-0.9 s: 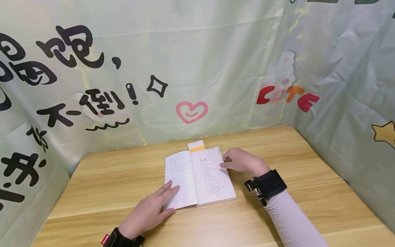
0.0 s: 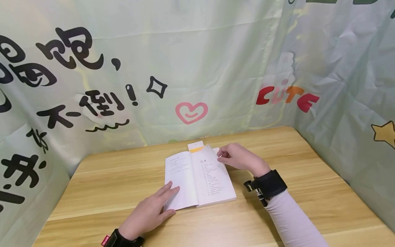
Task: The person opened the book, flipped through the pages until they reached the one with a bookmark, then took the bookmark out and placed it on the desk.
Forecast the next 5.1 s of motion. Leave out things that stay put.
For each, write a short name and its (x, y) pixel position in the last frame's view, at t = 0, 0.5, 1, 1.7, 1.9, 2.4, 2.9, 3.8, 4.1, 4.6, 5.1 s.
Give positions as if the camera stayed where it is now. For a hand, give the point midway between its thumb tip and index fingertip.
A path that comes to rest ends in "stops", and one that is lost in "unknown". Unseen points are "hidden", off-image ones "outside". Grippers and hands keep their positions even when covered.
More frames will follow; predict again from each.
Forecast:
right hand: (221, 161) (222, 162) (221, 160) (216, 161) (214, 164) (208, 170) (202, 176) (198, 179) (197, 179) (197, 181) (195, 182)

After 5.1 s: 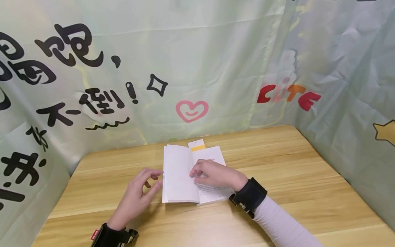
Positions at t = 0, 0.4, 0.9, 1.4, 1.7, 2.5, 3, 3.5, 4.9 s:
left hand: (165, 180) (173, 183) (180, 192) (182, 197) (181, 199) stops
right hand: (196, 181) (194, 182) (193, 182) (192, 183) (192, 184) (191, 185) (194, 183) (200, 177) (227, 169)

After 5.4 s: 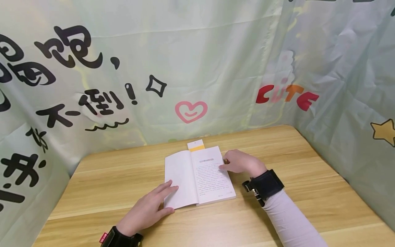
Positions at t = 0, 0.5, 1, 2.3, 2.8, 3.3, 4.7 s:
right hand: (227, 170) (228, 168) (226, 166) (222, 166) (216, 162) (210, 167) (197, 179)

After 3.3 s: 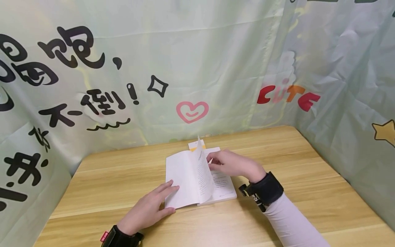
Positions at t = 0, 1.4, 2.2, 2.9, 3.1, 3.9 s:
left hand: (180, 200) (179, 201) (175, 198) (166, 189) (166, 186) (169, 185)
right hand: (211, 167) (198, 179) (196, 181) (194, 182) (194, 183) (191, 187)

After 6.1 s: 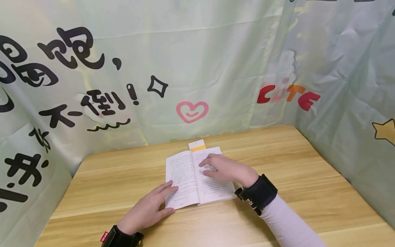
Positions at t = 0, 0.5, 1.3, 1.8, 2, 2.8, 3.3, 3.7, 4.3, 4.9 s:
right hand: (204, 171) (218, 162) (229, 168) (229, 169) (229, 169) (226, 160) (221, 162) (213, 170) (203, 178) (199, 181)

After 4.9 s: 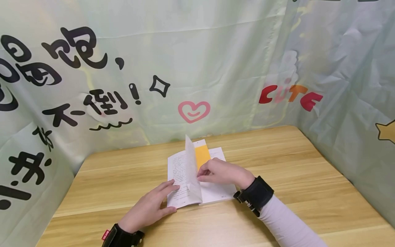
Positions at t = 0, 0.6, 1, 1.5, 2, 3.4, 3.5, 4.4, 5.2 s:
left hand: (180, 200) (177, 201) (172, 194) (164, 182) (173, 184) (179, 200) (179, 200) unknown
right hand: (201, 181) (199, 183) (198, 184) (197, 184) (194, 185) (190, 190) (190, 189) (208, 155) (207, 154)

